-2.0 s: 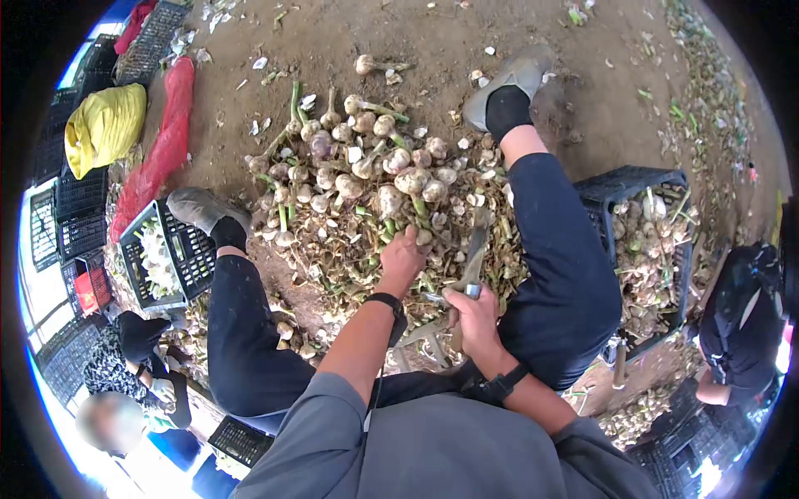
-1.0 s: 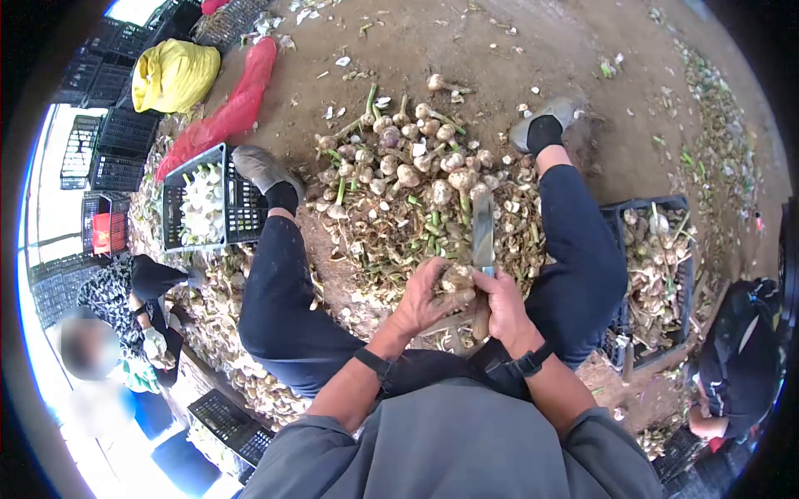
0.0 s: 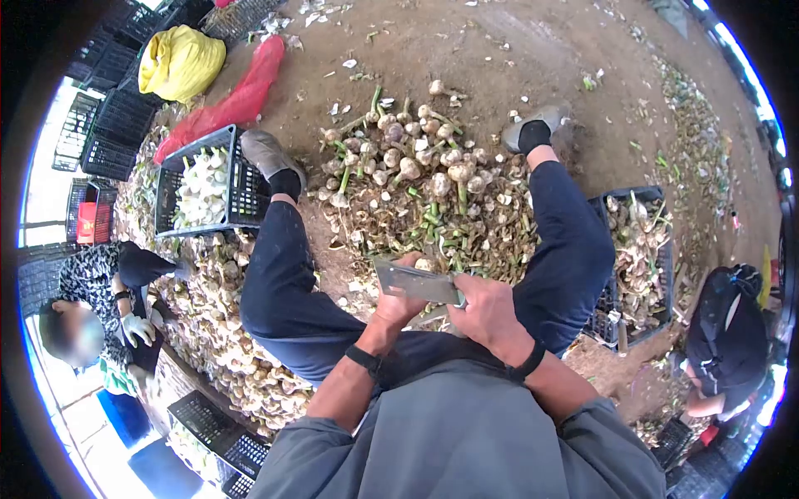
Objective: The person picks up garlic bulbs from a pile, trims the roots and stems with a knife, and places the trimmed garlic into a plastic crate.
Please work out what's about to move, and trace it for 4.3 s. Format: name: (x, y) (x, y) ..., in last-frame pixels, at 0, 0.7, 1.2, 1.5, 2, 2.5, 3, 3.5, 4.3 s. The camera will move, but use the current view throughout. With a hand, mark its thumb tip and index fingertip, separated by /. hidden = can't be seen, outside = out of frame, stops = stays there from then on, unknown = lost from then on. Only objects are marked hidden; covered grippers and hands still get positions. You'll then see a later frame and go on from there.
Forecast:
cleaver knife: (427, 286) (467, 240) (464, 241) (465, 257) (449, 231) (503, 222) (490, 218) (505, 223) (490, 215)
small garlic bulb: (424, 267) (413, 248) (410, 261) (404, 256) (404, 266) (354, 280) hidden hidden hidden
garlic bulb: (439, 185) (439, 185) (439, 185) (439, 185) (439, 185) (439, 185) (439, 185) (439, 183) (431, 230)
left hand: (436, 280)/(419, 254) (396, 250)/(414, 237) (434, 266)/(429, 255) (430, 261)/(426, 248) (420, 260)/(423, 264) (367, 268)/(368, 270) (333, 233)/(328, 210) (455, 193)/(442, 166) (447, 237)/(430, 207)
right hand: (453, 301)/(455, 288) (453, 258)/(453, 268) (456, 264)/(465, 264) (464, 281)/(469, 278) (434, 268)/(442, 268) (478, 238)/(482, 242) (469, 235)/(475, 242) (487, 240)/(495, 249) (465, 240)/(466, 238)

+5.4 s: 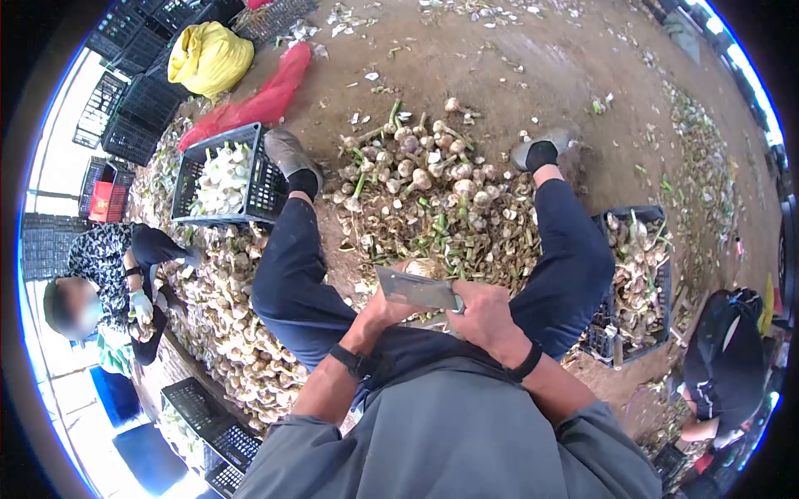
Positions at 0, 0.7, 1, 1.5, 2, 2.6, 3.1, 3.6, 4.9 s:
cleaver knife: (427, 292) (430, 290) (430, 287) (458, 265) (476, 239) (453, 259) (459, 272) (463, 253) (511, 238)
garlic bulb: (423, 271) (421, 265) (419, 267) (415, 267) (416, 260) (423, 270) (419, 270) (277, 263) hidden
left hand: (435, 306)/(430, 275) (430, 292)/(408, 248) (428, 291)/(426, 271) (443, 293)/(421, 260) (401, 271)/(427, 242) (439, 274)/(434, 265) (430, 273)/(429, 263) (291, 257)/(281, 243) (441, 191)/(415, 183)
right hand: (451, 305)/(458, 297) (456, 309)/(455, 293) (454, 305)/(463, 299) (473, 289)/(474, 281) (459, 259)/(457, 267) (455, 279)/(462, 275) (463, 292)/(470, 290) (456, 288)/(460, 285) (497, 255)/(498, 258)

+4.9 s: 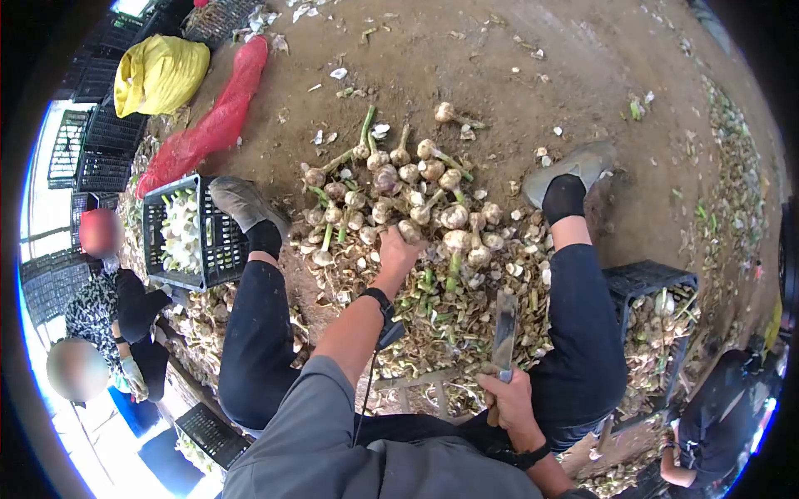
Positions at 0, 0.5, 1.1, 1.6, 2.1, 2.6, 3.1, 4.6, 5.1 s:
cleaver knife: (503, 349) (441, 370) (402, 430) (438, 403) (403, 444) (394, 454) (447, 407) (484, 365) (521, 348)
garlic bulb: (409, 231) (406, 339) (398, 406) (391, 431) (391, 422) (388, 437) (377, 465) (222, 415) hidden
left hand: (427, 245)/(395, 229) (431, 372)/(423, 334) (407, 446)/(407, 411) (405, 456)/(399, 417) (395, 463)/(406, 422) (388, 477)/(408, 432) (382, 495)/(404, 464) (241, 417)/(211, 400) (394, 351)/(389, 322)
right hand: (480, 375)/(482, 373) (455, 392)/(465, 382) (435, 438)/(442, 436) (451, 429)/(455, 420) (432, 459)/(441, 454) (427, 460)/(434, 457) (469, 423)/(473, 420) (475, 394)/(480, 388) (492, 369)/(494, 372)

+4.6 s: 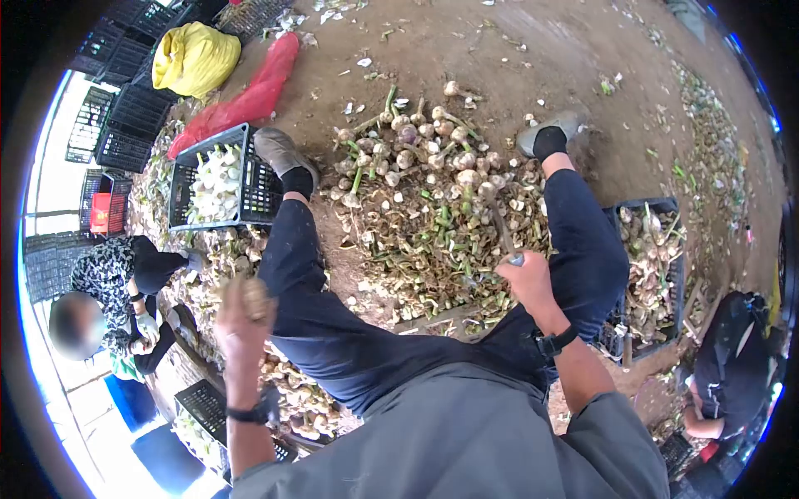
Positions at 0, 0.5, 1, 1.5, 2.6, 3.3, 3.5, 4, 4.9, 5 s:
cleaver knife: (506, 240) (533, 218) (541, 215) (496, 230) (455, 286) (467, 274) (476, 268) (474, 261) (468, 267) (472, 267)
large garlic bulb with green stem: (468, 180) (468, 180) (470, 187) (457, 260) (416, 282) (419, 308) (419, 289) (434, 292) (415, 273) (412, 271)
left hand: (272, 302)/(245, 274) (428, 230)/(423, 206) (467, 205)/(462, 209) (472, 286)/(467, 258) (431, 292)/(434, 275) (435, 329)/(437, 308) (441, 318)/(436, 290) (427, 311)/(442, 260) (438, 281)/(437, 270) (436, 280)/(435, 269)
right hand: (502, 268)/(504, 268) (513, 239)/(515, 243) (522, 232)/(522, 238) (484, 249)/(480, 257) (479, 303)/(482, 290) (493, 291)/(497, 286) (490, 293)/(491, 285) (463, 282)/(456, 297) (476, 289)/(483, 288) (474, 291)/(481, 289)

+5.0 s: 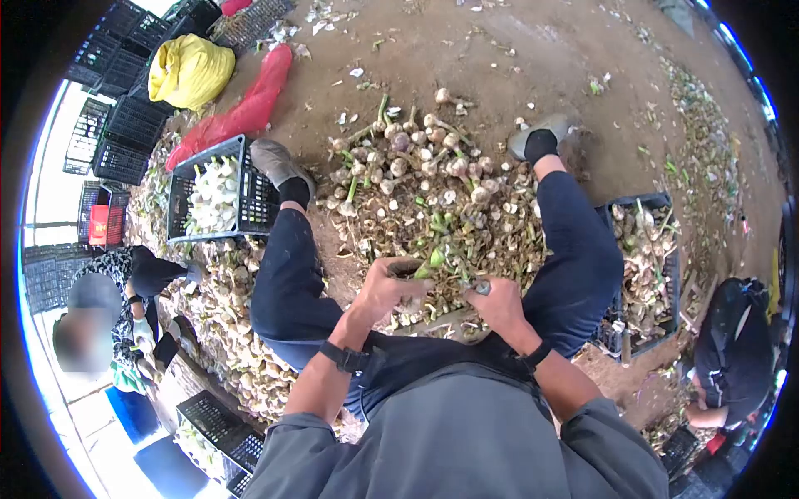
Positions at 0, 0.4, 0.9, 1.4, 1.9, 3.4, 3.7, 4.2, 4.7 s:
cleaver knife: (467, 269) (477, 253) (518, 229) (529, 237) (530, 210) (508, 248) (488, 255) (545, 236) (539, 230)
large garlic bulb with green stem: (408, 274) (240, 303) hidden hidden hidden hidden hidden hidden hidden
garlic bulb: (481, 195) (481, 195) (481, 195) (479, 191) (496, 236) (444, 275) (436, 279) (464, 264) (468, 254)
left hand: (431, 283)/(430, 272) (256, 298)/(245, 290) (411, 233)/(404, 219) (478, 181)/(474, 177) (475, 254)/(475, 238) (465, 294)/(451, 263) (458, 288)/(452, 271) (447, 284)/(450, 267) (469, 272)/(471, 265)
right hand: (470, 293)/(477, 290) (473, 286)/(476, 282) (498, 254)/(502, 256) (513, 257)/(513, 259) (515, 223)/(508, 229) (486, 274)/(486, 280) (472, 280)/(469, 287) (517, 251)/(518, 252) (519, 246)/(520, 250)

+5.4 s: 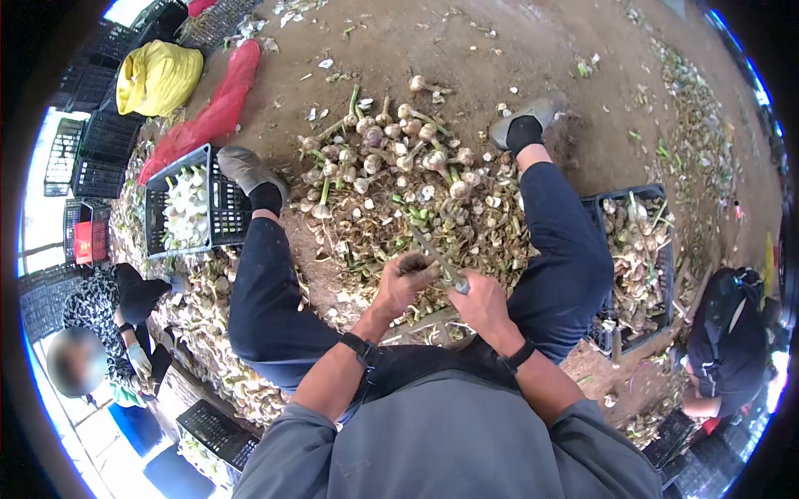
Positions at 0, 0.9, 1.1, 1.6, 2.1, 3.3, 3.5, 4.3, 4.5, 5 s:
cleaver knife: (442, 262) (493, 231) (501, 234) (513, 234) (506, 233) (445, 278) (410, 322) (454, 278) (448, 269) (437, 259)
garlic bulb: (459, 190) (459, 190) (459, 190) (461, 197) (441, 260) (403, 292) (405, 289) (403, 303) (381, 277) (402, 300)
left hand: (438, 272)/(436, 265) (360, 252)/(360, 228) (443, 221)/(448, 194) (472, 197)/(463, 182) (459, 278)/(443, 235) (416, 313)/(407, 293) (416, 321)/(410, 303) (427, 342)/(420, 306) (374, 292)/(395, 271) (421, 311)/(421, 297)
right hand: (450, 290)/(461, 286) (473, 253)/(478, 257) (482, 260)/(486, 262) (495, 253)/(497, 255) (490, 265)/(491, 263) (462, 302)/(465, 295) (438, 332)/(445, 325) (465, 303)/(468, 291) (436, 302)/(441, 308) (425, 296)/(428, 297)

